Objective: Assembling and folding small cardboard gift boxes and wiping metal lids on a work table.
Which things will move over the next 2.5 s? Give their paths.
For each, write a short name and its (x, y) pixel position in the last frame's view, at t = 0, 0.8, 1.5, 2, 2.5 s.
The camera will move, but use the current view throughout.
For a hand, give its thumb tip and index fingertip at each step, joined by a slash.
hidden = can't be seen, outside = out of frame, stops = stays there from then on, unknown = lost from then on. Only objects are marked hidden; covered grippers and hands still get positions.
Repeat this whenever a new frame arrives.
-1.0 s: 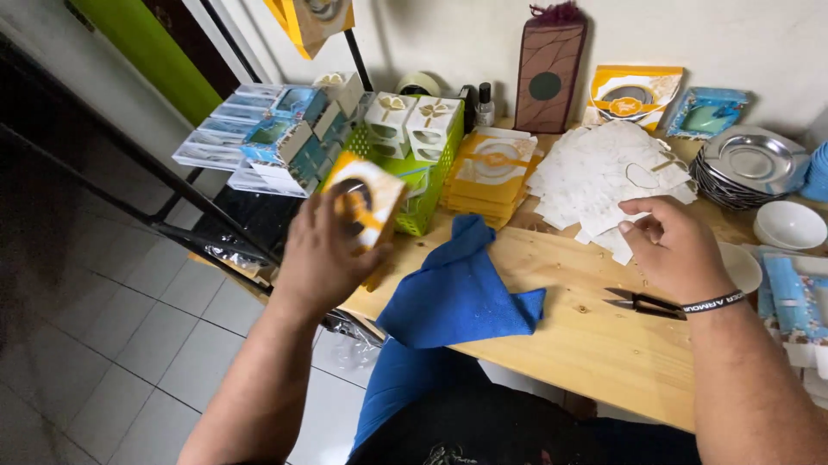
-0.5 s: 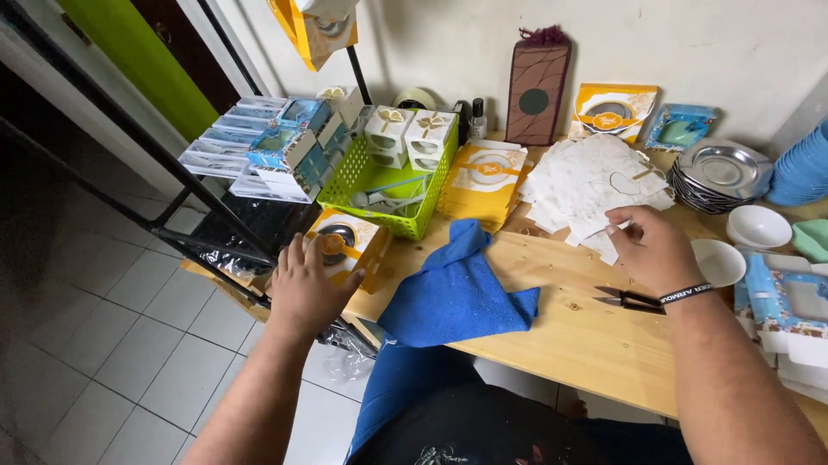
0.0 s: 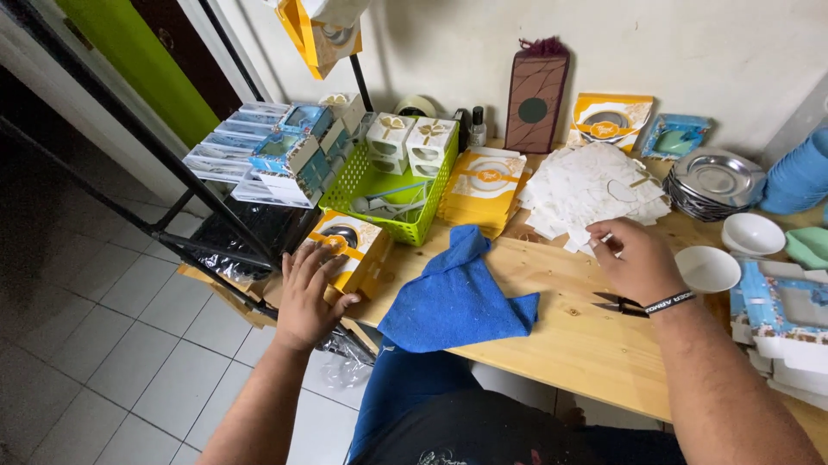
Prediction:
left hand: (359, 298)/(342, 258) (340, 296)/(315, 277) (369, 302)/(305, 278) (369, 296)/(291, 270) (357, 297)/(289, 271)

